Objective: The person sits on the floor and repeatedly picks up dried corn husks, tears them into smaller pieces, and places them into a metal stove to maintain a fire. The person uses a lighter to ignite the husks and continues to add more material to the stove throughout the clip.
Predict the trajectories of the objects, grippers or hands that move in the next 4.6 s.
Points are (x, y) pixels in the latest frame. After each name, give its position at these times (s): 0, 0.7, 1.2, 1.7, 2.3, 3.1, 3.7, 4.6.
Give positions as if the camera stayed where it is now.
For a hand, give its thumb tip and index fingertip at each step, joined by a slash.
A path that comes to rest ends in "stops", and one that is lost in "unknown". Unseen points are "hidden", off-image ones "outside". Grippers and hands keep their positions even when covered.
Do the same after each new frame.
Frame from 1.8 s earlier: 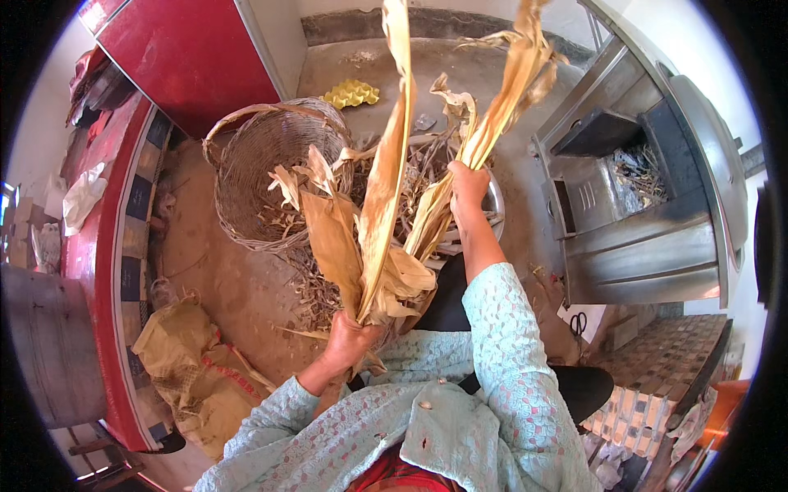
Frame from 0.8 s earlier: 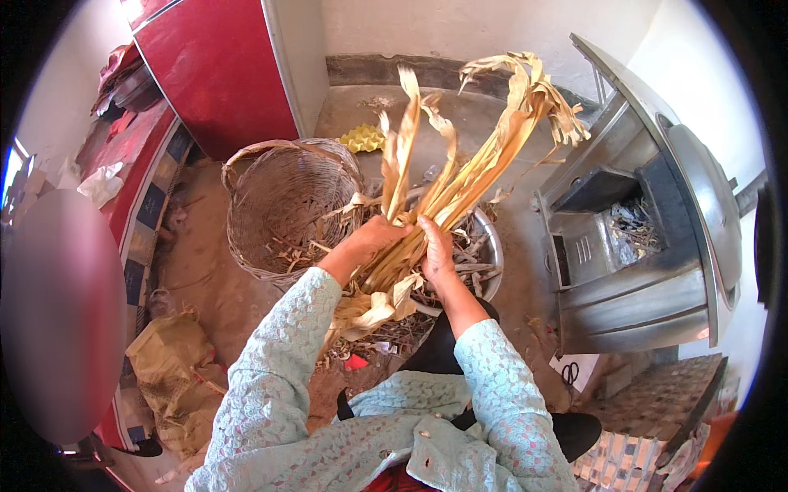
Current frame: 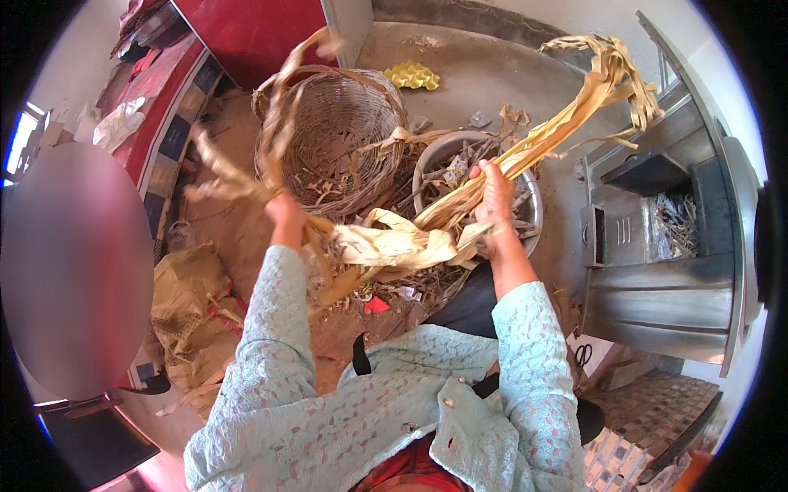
bundle of dried corn husks: (273, 191) (158, 300) (225, 167) (363, 106) (496, 205) (593, 290) (589, 308) (594, 307)
long dried corn stalk with leaves: (431, 221) (449, 223) (436, 202) (426, 208) (460, 178) stops
left hand: (289, 189)/(291, 187) (161, 297)/(149, 294) (252, 171)/(250, 169) (388, 133)/(379, 125) (475, 224)/(475, 204) (552, 258)/(551, 257) (589, 309)/(631, 317) (584, 318)/(600, 315)
right hand: (485, 162)/(484, 163) (489, 162)/(491, 162) (464, 160)/(458, 164) (480, 172)/(483, 179) (590, 198)/(555, 184) (640, 303)/(664, 286) (596, 391)/(607, 383) (614, 375)/(615, 376)

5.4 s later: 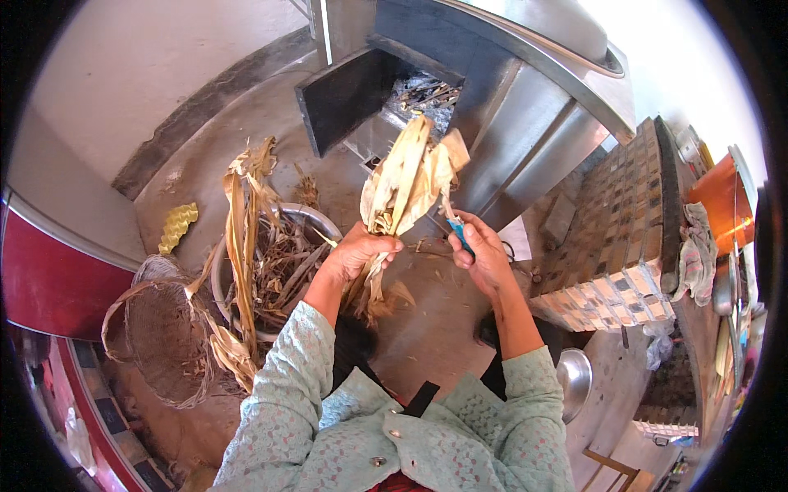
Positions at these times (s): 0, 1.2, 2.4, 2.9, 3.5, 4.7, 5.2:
bundle of dried corn husks: (388, 219) (369, 209) (389, 214) (391, 220) (393, 226) (387, 227) (385, 226)
blue lighter: (459, 234) (422, 239) (433, 251) (437, 253) (436, 251) stops
left hand: (403, 245)/(399, 233) (384, 230)/(378, 216) (391, 244)/(389, 219) (389, 246)/(384, 222) (389, 248)/(384, 225) (385, 251)/(378, 226) (385, 249)/(376, 223)
right hand: (471, 223)/(450, 217) (422, 240)/(414, 246) (436, 227)/(424, 254) (440, 230)/(430, 243) (440, 230)/(431, 239) (438, 228)/(431, 244) (438, 225)/(423, 242)

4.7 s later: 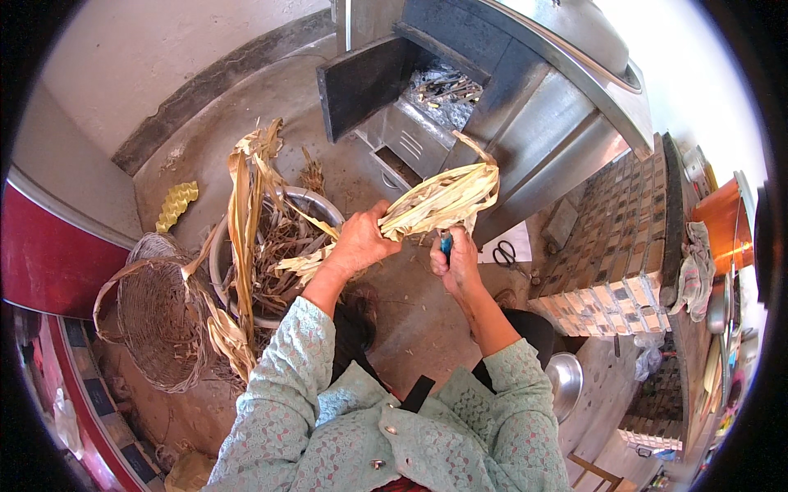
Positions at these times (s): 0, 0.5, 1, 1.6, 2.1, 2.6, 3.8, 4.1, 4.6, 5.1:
bundle of dried corn husks: (400, 219) (398, 217) (397, 218) (398, 220) (394, 210) (387, 206) (389, 216) stops
left hand: (396, 243)/(391, 217) (396, 241)/(389, 214) (394, 241)/(388, 217) (395, 242)/(388, 217) (394, 235)/(388, 212) (389, 231)/(379, 201) (389, 233)/(378, 212) (388, 233)/(377, 212) (383, 232)/(377, 207) (383, 229)/(377, 207)

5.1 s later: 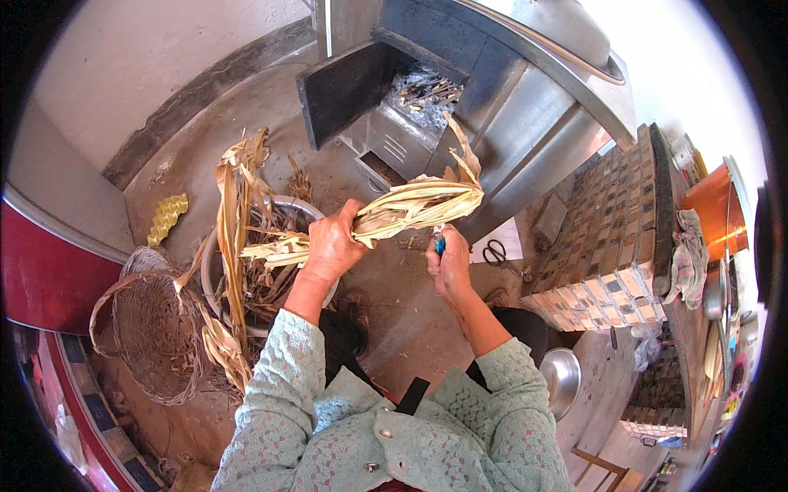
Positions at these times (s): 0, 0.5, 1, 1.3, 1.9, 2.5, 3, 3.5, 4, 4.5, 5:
bundle of dried corn husks: (372, 223) (371, 223) (369, 224) (366, 225) (353, 222) (333, 200) (362, 156) (386, 135) (392, 124) (393, 117) (398, 116)
blue lighter: (440, 245) (439, 244) (436, 246) (435, 245) (473, 254) (554, 313) (560, 328) (561, 333) (562, 334) stops
left hand: (368, 233)/(361, 211) (364, 235)/(361, 211) (364, 236)/(359, 209) (362, 237)/(357, 210) (359, 228)/(349, 209) (353, 197)/(336, 178) (374, 152)/(367, 140) (406, 121)/(400, 113) (425, 102)/(422, 99) (436, 90)/(431, 87) (440, 90)/(435, 83)
right hand: (446, 228)/(438, 238) (446, 224)/(437, 236) (443, 227)/(434, 239) (443, 225)/(433, 242) (485, 236)/(469, 244) (549, 319)/(548, 309) (554, 334)/(553, 328) (555, 337)/(554, 332) (556, 341)/(556, 330) stops

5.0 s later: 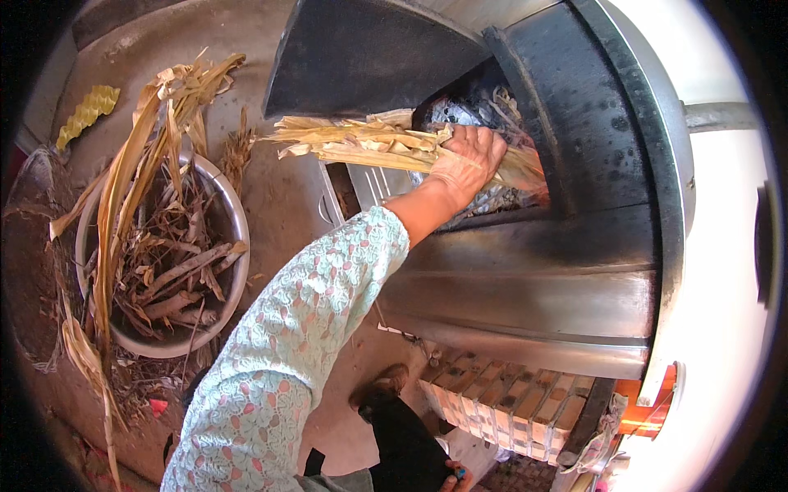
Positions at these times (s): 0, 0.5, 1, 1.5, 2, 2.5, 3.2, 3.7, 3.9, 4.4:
bundle of dried corn husks: (412, 149) (408, 149) (410, 144) (413, 144) (406, 149) (405, 153) (404, 156) (404, 162) (405, 167) (405, 168)
left hand: (486, 154)/(488, 141) (486, 154)/(485, 143) (488, 155)/(487, 143) (487, 161)/(487, 142) (487, 167)/(485, 161) (484, 169)/(484, 160) (483, 171)/(484, 161) stops

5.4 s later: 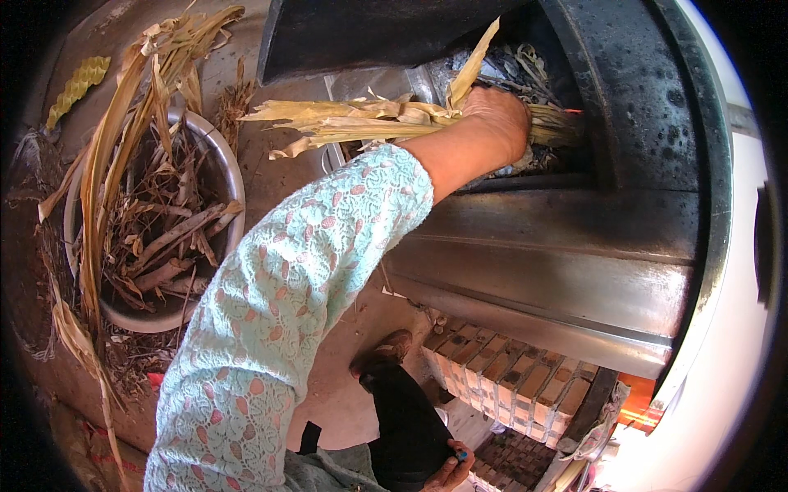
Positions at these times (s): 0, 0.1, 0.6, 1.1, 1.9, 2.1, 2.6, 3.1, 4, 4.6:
left hand: (506, 133)/(505, 121) (507, 133)/(504, 121) (507, 135)/(507, 123) (507, 136)/(506, 123) (509, 138)/(508, 125) (508, 139)/(507, 125) (506, 138)/(505, 122) (503, 125)/(502, 104) (500, 120)/(502, 100) (494, 123)/(495, 98)

